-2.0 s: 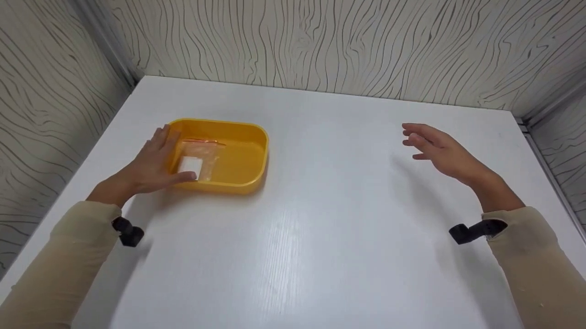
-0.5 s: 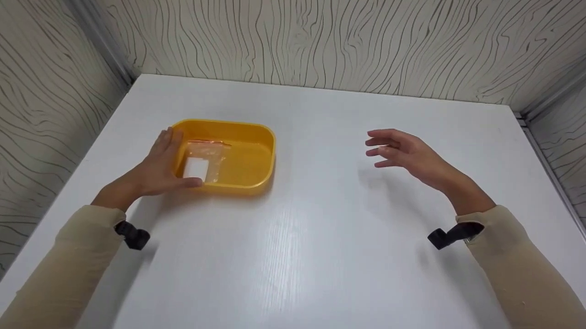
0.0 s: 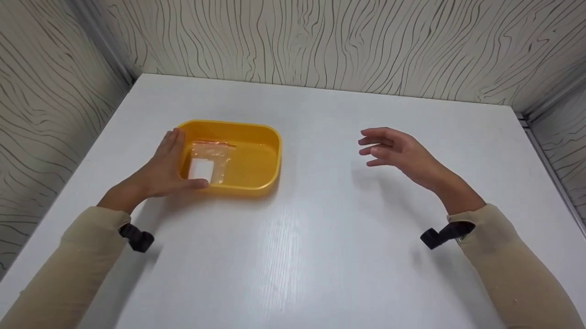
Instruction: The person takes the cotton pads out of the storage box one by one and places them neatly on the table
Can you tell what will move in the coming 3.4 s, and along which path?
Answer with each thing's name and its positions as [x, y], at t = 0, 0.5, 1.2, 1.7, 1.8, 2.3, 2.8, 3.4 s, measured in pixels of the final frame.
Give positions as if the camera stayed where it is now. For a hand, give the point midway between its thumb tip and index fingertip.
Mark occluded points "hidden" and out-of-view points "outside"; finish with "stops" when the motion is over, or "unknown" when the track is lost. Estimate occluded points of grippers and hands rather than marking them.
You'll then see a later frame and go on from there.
yellow plastic storage box: [229, 157] [239, 159] [252, 162] stops
right hand: [372, 151] [369, 147] [353, 143] [329, 143] [325, 143] [311, 140] [290, 136] [278, 133]

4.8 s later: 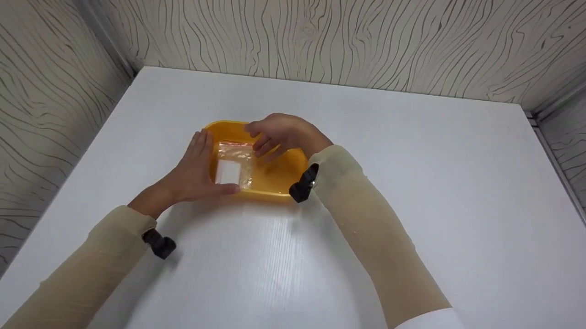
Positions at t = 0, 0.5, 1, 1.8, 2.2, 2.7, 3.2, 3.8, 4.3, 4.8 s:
cotton pad in clear zip bag: [233, 165] [233, 165] [233, 165] [231, 165] [231, 165] [233, 163] [235, 161] [237, 161] [238, 152] [248, 140]
right hand: [255, 142] [253, 150] [252, 154] [242, 151] [241, 155] [240, 153] [245, 158] [247, 158] [247, 147] [258, 137]

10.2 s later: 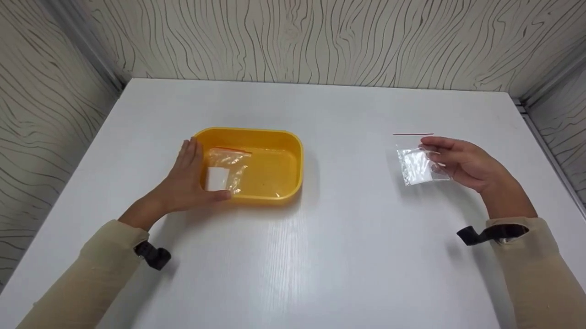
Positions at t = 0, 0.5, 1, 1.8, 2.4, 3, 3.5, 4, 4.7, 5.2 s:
cotton pad in clear zip bag: [420, 160] [437, 162] [451, 166] [476, 169] [484, 174] [480, 176] [478, 176] stops
right hand: [434, 158] [451, 161] [464, 165] [488, 170] [496, 172] [492, 171] [494, 171] [497, 170] [506, 162] [497, 157]

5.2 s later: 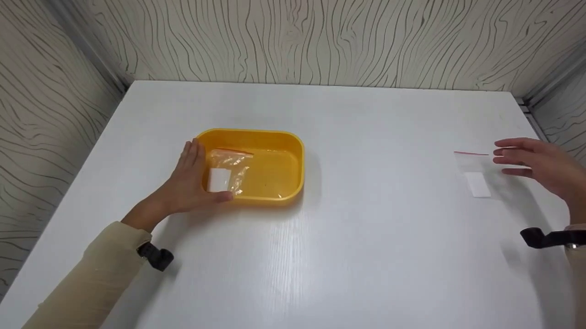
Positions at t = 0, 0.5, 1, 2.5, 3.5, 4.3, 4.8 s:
right hand: [500, 157] [499, 154] [491, 149] [451, 136] [413, 127] [383, 125] [361, 125]

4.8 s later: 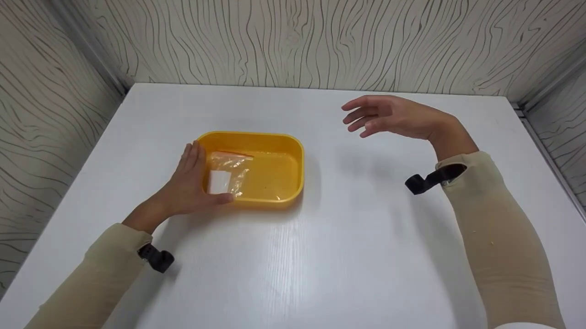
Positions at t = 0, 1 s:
right hand: [360, 129] [321, 130]

